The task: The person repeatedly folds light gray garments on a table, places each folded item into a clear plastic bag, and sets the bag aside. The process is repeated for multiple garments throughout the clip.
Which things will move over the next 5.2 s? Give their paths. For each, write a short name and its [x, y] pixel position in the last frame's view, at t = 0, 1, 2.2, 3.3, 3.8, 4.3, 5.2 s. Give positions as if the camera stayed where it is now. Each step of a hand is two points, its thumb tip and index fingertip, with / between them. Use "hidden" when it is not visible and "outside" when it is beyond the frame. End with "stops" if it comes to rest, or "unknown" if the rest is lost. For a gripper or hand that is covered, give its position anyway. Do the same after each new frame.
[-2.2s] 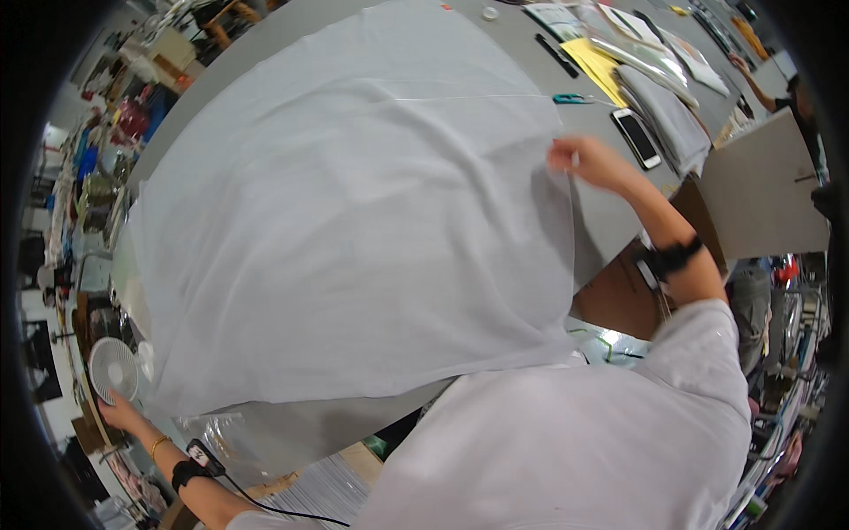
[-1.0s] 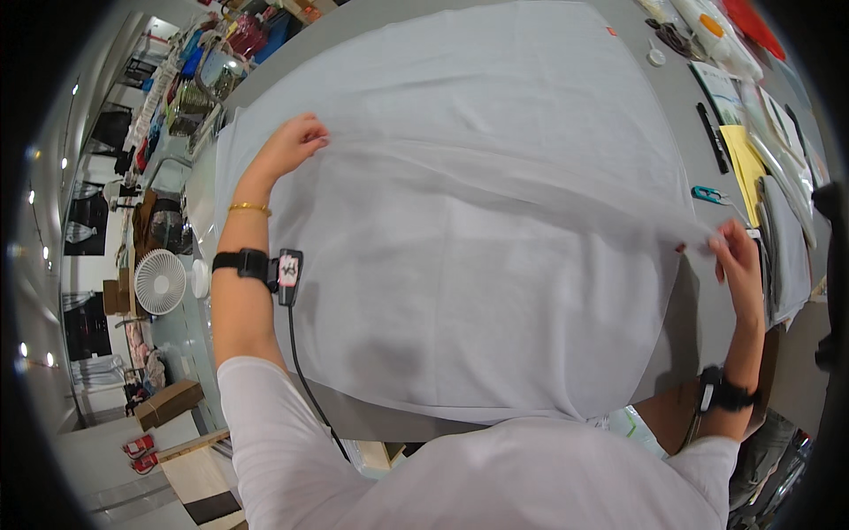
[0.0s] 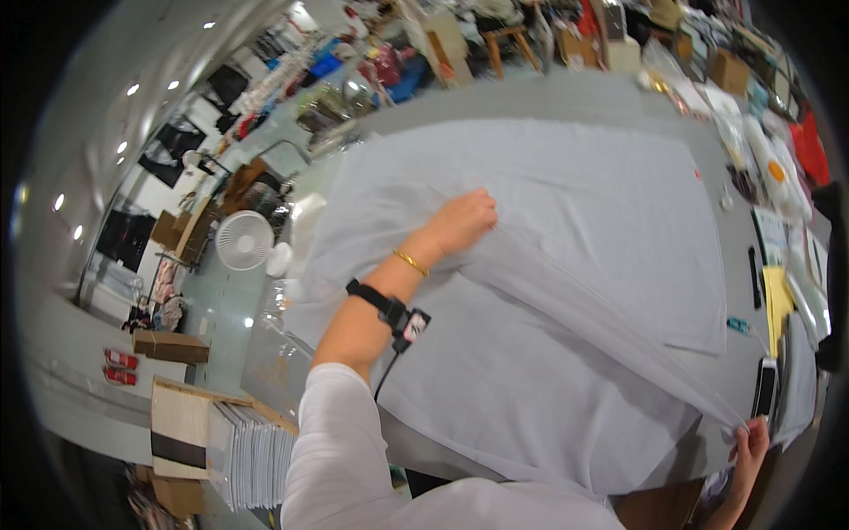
light gray garment with red tag: [531, 344] [421, 417] [408, 407] [252, 381] [286, 502] [462, 359] [438, 440]
left hand: [484, 229]/[486, 227] [396, 376]/[388, 372] [444, 407]/[443, 402] [153, 344]/[152, 344] [131, 349]/[116, 344] [127, 321]/[121, 298] [230, 297]/[219, 286]
right hand: [745, 430]/[745, 432] [440, 427]/[428, 418] [470, 406]/[467, 404] unknown

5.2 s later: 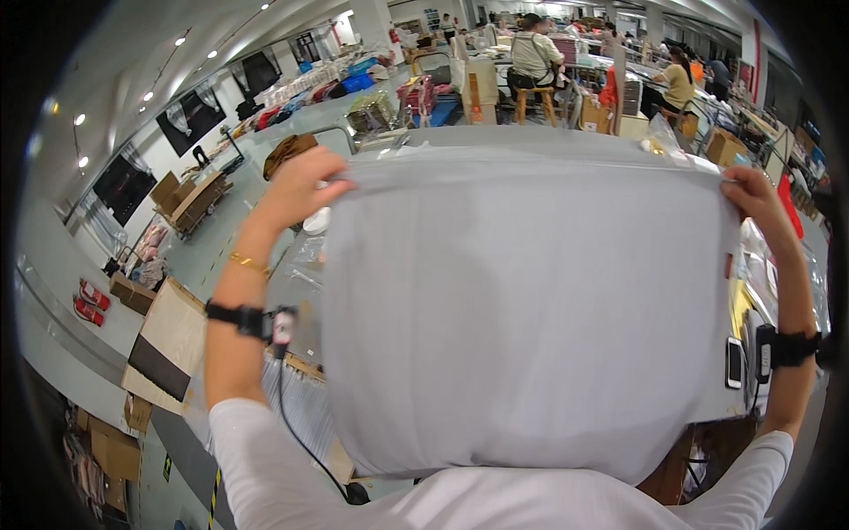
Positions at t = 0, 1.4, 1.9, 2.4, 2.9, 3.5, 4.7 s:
light gray garment with red tag: [524, 311] [514, 334] [515, 325] [517, 323] [518, 349] [507, 352] [541, 339]
left hand: [345, 190]/[336, 179] [391, 403]/[400, 395] [371, 313]/[377, 312] [383, 328]/[384, 323] [358, 386]/[370, 371] [394, 308]/[391, 310] [448, 347]/[448, 330]
right hand: [729, 189]/[728, 180] [618, 430]/[612, 415] [633, 336]/[629, 342] [620, 356]/[627, 342] [628, 411]/[623, 395] [615, 324]/[624, 336] [654, 340]/[653, 338]

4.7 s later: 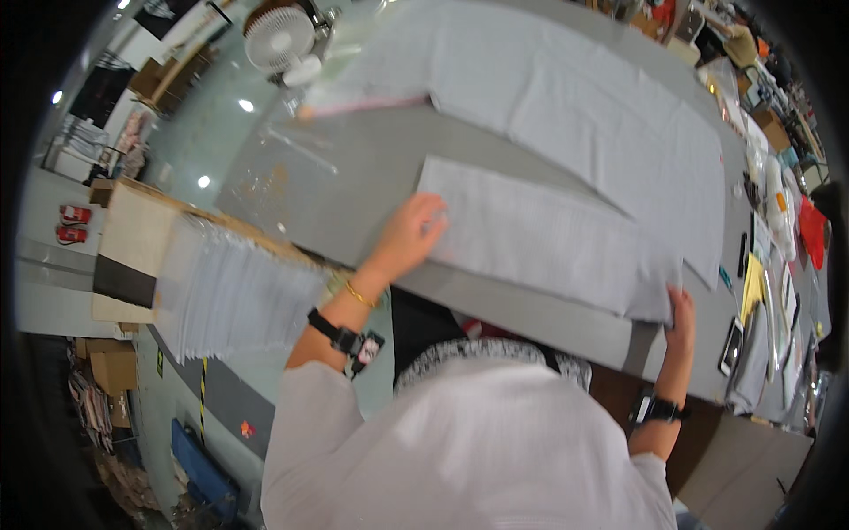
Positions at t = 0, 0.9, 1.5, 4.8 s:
light gray garment with red tag: [550, 238] [475, 213] [369, 169] [349, 170]
left hand: [441, 228]/[444, 205] [422, 198]/[413, 181] [333, 185]/[332, 157] unknown
right hand: [666, 281]/[665, 278] [500, 260]/[522, 212] [675, 261]/[685, 249] unknown

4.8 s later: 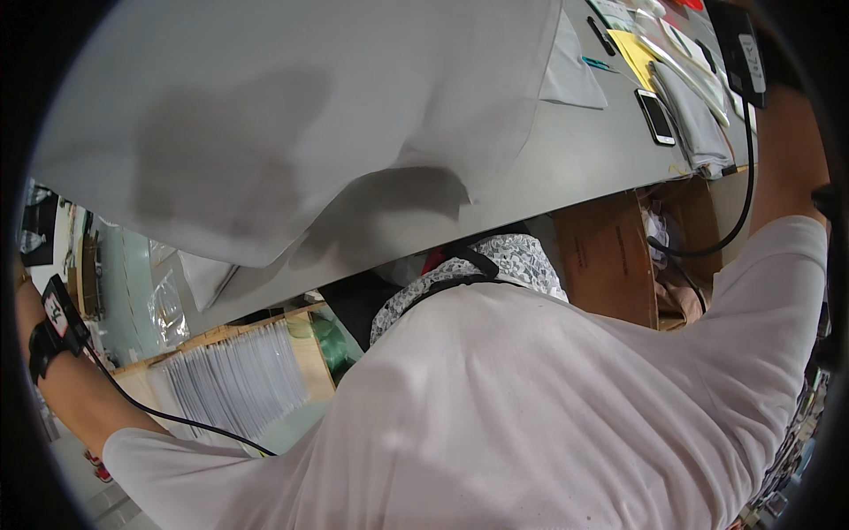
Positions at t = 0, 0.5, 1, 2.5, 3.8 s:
light gray garment with red tag: hidden hidden [213, 14] [414, 210] [388, 173]

